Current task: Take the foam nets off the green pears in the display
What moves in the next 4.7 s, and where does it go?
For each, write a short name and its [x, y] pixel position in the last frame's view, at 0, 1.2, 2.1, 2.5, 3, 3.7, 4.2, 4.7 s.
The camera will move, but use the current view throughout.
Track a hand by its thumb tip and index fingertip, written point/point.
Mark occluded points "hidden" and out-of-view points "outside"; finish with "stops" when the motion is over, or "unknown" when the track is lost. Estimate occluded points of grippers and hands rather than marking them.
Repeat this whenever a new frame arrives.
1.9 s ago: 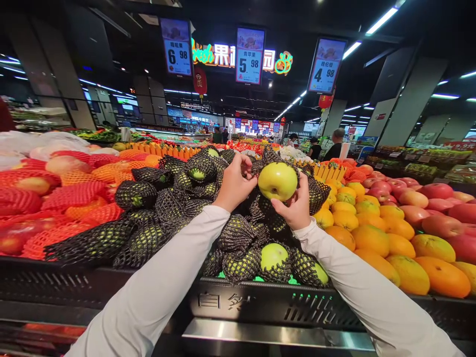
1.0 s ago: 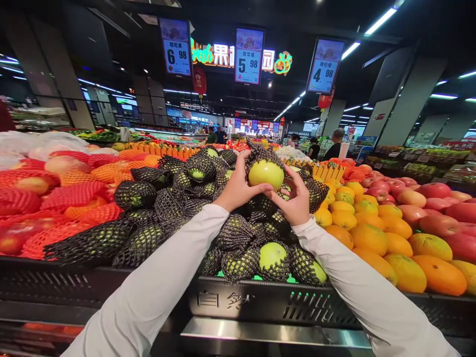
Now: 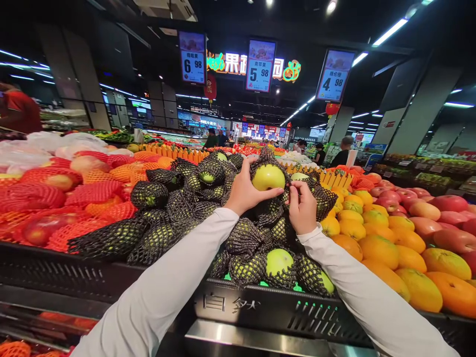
green pear: [269, 178] [265, 177] [275, 184] [274, 183] [272, 182] [282, 185] [288, 186] [278, 187]
black foam net: [268, 162] [269, 169] [272, 172] [270, 171] [272, 175] [281, 174] [288, 179] [287, 183]
left hand: [281, 192]/[260, 161] [280, 194]/[255, 147] [283, 198]/[269, 162] [280, 194]/[263, 160] [280, 189]/[263, 163] [275, 184]/[271, 164] [281, 199]/[292, 180] [275, 202]/[284, 170]
right hand: [292, 187]/[289, 187] [290, 196]/[290, 183] [290, 189]/[292, 177] [287, 192]/[286, 187] [285, 200]/[288, 204] [274, 199]/[292, 174] [279, 194]/[295, 177] [272, 197]/[290, 177]

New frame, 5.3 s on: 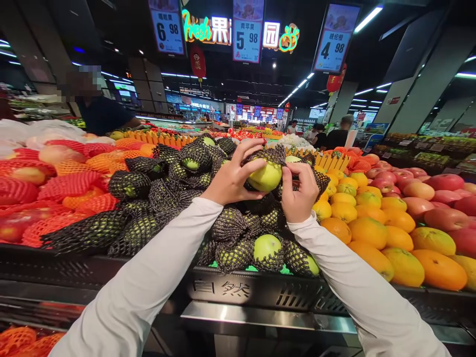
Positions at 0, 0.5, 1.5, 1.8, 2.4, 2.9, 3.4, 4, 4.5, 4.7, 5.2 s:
green pear: [265, 175] [263, 177] [275, 174] [271, 175] [287, 170] [263, 170] [257, 166] [260, 175] [222, 150] [220, 147] [253, 151]
black foam net: [271, 159] [274, 167] [277, 168] [273, 168] [286, 161] [263, 167] [258, 164] [262, 173] [224, 148] [221, 145] [254, 150]
left hand: [264, 193]/[269, 164] [265, 192]/[273, 162] [257, 171]/[272, 159] [255, 165]/[264, 165] [267, 189]/[271, 171] [261, 188]/[266, 146] [262, 182]/[258, 144] [265, 191]/[269, 156] [246, 159]/[216, 138] [243, 155]/[215, 140] [253, 164]/[252, 138]
right hand: [287, 169]/[282, 171] [280, 179]/[276, 177] [259, 187]/[283, 162] [259, 187]/[279, 163] [273, 175]/[302, 169] [276, 170]/[279, 169] [274, 178]/[270, 180] [276, 180]/[267, 167] [254, 190]/[256, 178] [253, 191]/[256, 179] [280, 169]/[283, 180]

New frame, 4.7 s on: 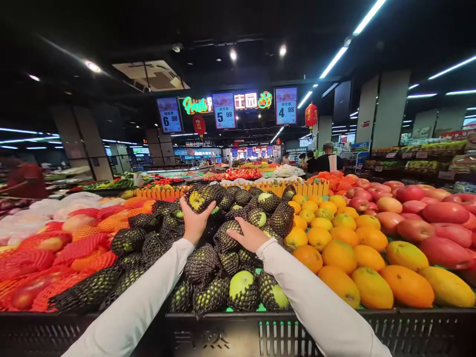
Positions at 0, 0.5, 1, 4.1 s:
green pear: [197, 200] [231, 195] hidden hidden
black foam net: [198, 198] [231, 194] [230, 198] hidden
left hand: [216, 203]/[194, 195] [232, 205]/[228, 185] [232, 204]/[233, 199] [281, 183]/[281, 182]
right hand: [227, 231]/[234, 218] [247, 209]/[256, 216] [272, 201]/[278, 202] [308, 203]/[304, 201]

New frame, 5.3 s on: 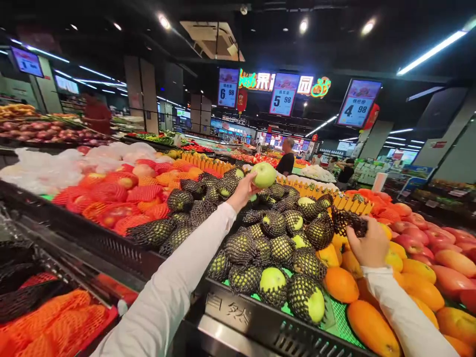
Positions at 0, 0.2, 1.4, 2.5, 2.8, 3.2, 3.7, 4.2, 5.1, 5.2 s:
green pear: [263, 176] [255, 172] [261, 191] [271, 203] [272, 204] [279, 206] [276, 207] [261, 190] [264, 196] [264, 196]
black foam net: [348, 222] [324, 208] [280, 201] [286, 203] [285, 204] [277, 202] [279, 202] [260, 183] [265, 206] [264, 206]
left hand: [257, 171]/[261, 174] [246, 169]/[255, 169] [253, 180]/[261, 182] [276, 207]/[283, 191] [276, 209]/[282, 196] [270, 193]/[268, 195] [280, 216]/[278, 195] [256, 184]/[260, 182] [251, 183]/[260, 187] [251, 183]/[261, 188]
right hand: [350, 224]/[356, 217] [331, 214]/[330, 210] [278, 213]/[277, 214] [271, 217]/[280, 204] [267, 216]/[280, 208] [268, 215]/[284, 204] [271, 216]/[283, 202] [279, 206]/[287, 196] [273, 209]/[276, 213] [273, 210]/[275, 214]

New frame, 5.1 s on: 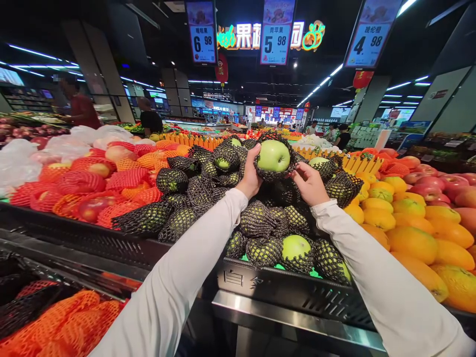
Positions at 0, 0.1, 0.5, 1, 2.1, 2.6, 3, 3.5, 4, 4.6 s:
green pear: [273, 158] [273, 158] [272, 160] [286, 170] [286, 165] [258, 150] [256, 154] [272, 164] [251, 145] [281, 167]
black foam net: [275, 169] [275, 169] [273, 170] [281, 171] [281, 165] [259, 149] [258, 154] [272, 165] [253, 145] [282, 168]
green pear in black foam net: hidden hidden hidden hidden hidden [281, 184] [282, 185] [284, 183] [314, 164] [280, 190]
left hand: [255, 142]/[267, 148] [255, 143]/[267, 148] [256, 142]/[269, 153] [280, 152]/[283, 156] [287, 164]/[279, 162] [267, 161]/[251, 135] [263, 167]/[252, 141] [268, 181]/[275, 160] [255, 161]/[249, 139] [264, 186]/[282, 171]
right hand: [288, 170]/[289, 176] [287, 171]/[288, 177] [288, 171]/[291, 177] [272, 190]/[295, 147] [277, 184]/[294, 153] [271, 195]/[279, 167] [271, 195]/[278, 167] [279, 193]/[283, 171] [299, 171]/[320, 149] [276, 205]/[277, 177]

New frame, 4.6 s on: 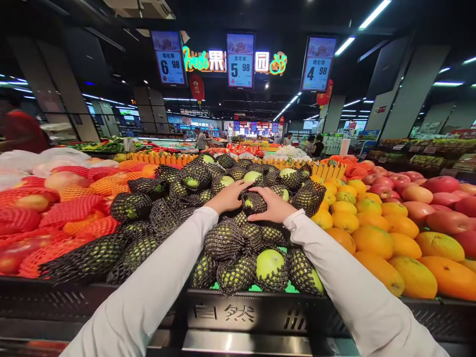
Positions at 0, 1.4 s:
left hand: [238, 201]/[255, 183] [232, 197]/[240, 190]

